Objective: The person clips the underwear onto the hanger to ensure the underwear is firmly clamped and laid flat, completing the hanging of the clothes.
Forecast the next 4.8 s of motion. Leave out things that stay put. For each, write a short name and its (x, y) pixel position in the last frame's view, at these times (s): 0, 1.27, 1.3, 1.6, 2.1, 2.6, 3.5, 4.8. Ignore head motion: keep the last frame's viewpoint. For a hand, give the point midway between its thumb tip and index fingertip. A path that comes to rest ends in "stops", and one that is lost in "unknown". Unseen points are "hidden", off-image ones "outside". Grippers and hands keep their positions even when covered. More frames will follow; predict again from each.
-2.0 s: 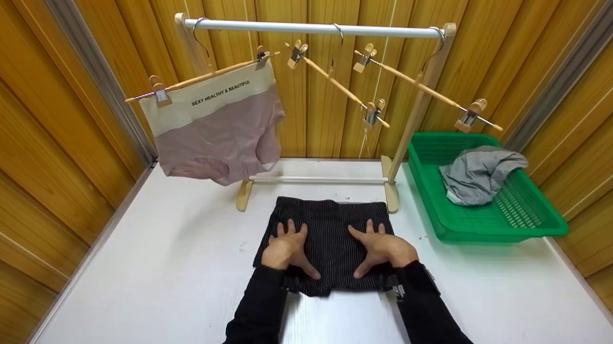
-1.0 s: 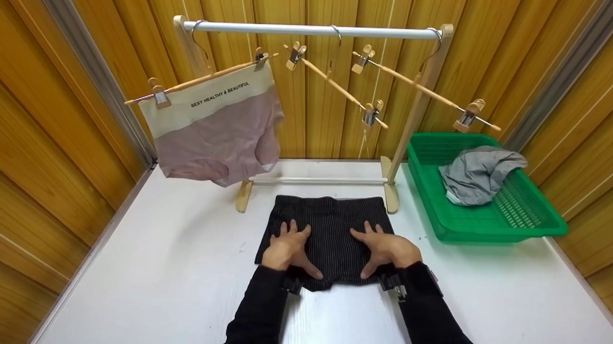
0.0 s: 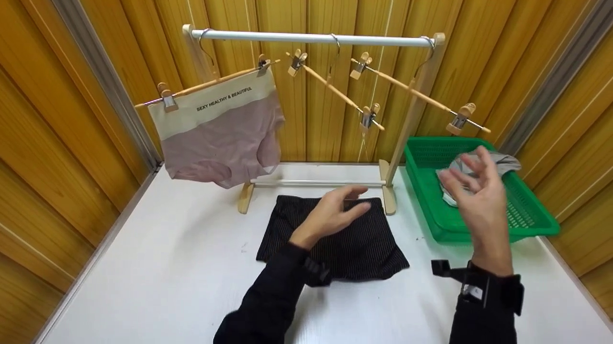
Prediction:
wooden clip hanger: (413, 91) (412, 90) (412, 90) (419, 84) (424, 111) (398, 143) (348, 176) (326, 177)
left hand: (374, 201) (427, 104) (428, 104) (435, 103) (440, 131) (406, 152) (313, 171) (280, 179)
right hand: (465, 163) (460, 124) (460, 123) (464, 128) (475, 159) (462, 178) (414, 186) (389, 171)

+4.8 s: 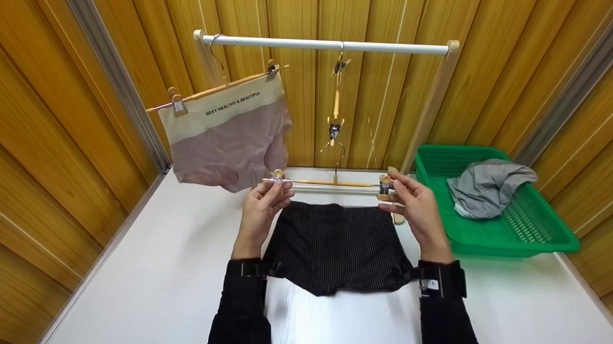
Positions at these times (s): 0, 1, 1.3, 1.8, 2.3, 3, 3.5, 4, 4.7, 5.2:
wooden clip hanger: (334, 183) (336, 194) (335, 200) stops
left hand: (287, 185) (296, 194) (296, 202) (296, 209) (302, 213) (302, 208) (305, 211) (302, 216) (302, 217) (294, 207)
right hand: (398, 179) (384, 193) (385, 199) (385, 205) (387, 206) (386, 206) (380, 208) (379, 211) (380, 210) (351, 199)

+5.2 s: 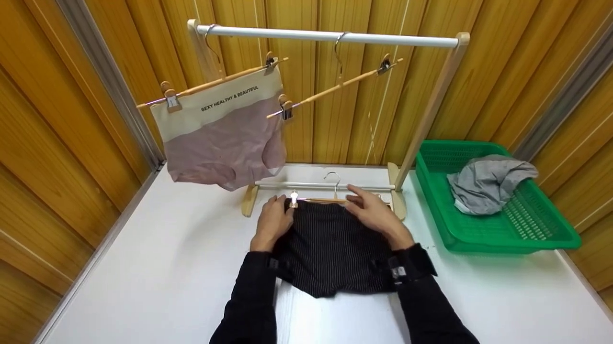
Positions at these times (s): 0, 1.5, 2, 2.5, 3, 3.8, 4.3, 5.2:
right hand: (352, 197) (301, 205) (300, 209) (300, 195) (299, 189) (304, 183) (303, 186) (298, 189)

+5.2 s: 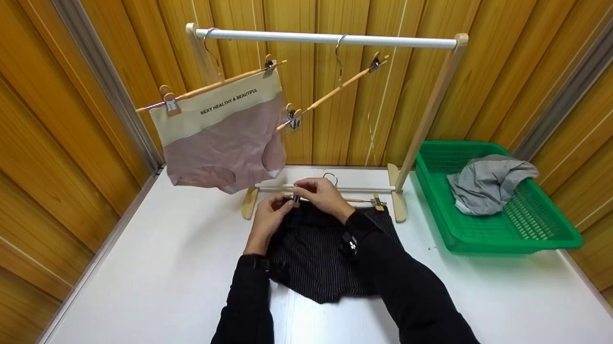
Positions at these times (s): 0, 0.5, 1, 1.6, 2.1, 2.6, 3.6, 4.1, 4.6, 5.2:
left hand: (297, 203) (293, 205) (291, 203) (303, 190) (368, 202) (381, 200) (378, 202) (379, 202) (380, 195) (379, 188)
right hand: (298, 191) (299, 196) (300, 198) (358, 196) (398, 210) (393, 212) (387, 213) (386, 213) (383, 214) (375, 212)

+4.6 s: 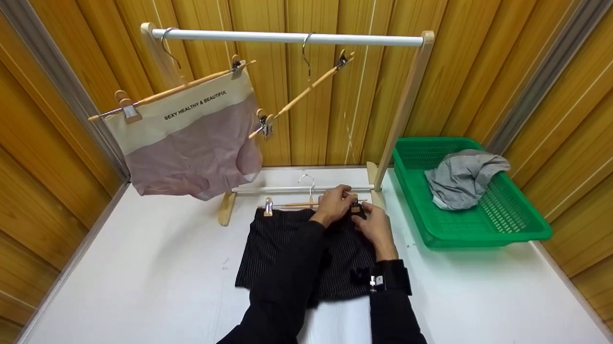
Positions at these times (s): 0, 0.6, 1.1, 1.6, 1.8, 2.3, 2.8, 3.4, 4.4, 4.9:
left hand: (359, 194) (358, 188) (361, 186) (360, 186) (360, 185) (360, 183) (359, 182) (361, 189) stops
right hand: (362, 213) (354, 212) (359, 206) (368, 203) (367, 201) (366, 200) (368, 200) stops

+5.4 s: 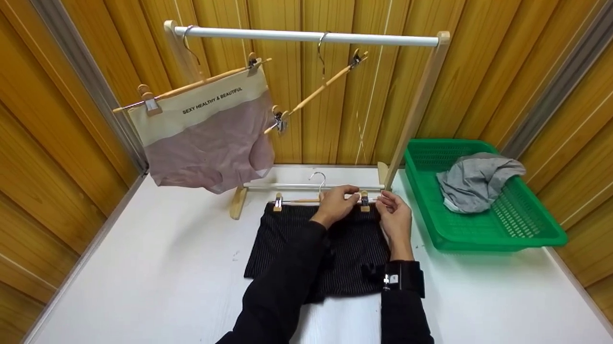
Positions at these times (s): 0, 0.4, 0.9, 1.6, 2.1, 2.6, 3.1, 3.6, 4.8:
black pinstriped underwear: (327, 249) (327, 249) (327, 249) (327, 249) (327, 249) (324, 253) (326, 255) (330, 242) (354, 222)
wooden clip hanger: (320, 201) (320, 206) (322, 207) (320, 206) (320, 206) (320, 208) (320, 209) (323, 191) (353, 166)
left hand: (364, 194) (353, 191) (333, 201) (325, 213) (320, 213) (319, 214) (320, 213) (324, 190) (350, 158)
right hand: (385, 199) (382, 193) (367, 205) (361, 214) (353, 222) (353, 223) (366, 208) (385, 194) (402, 184)

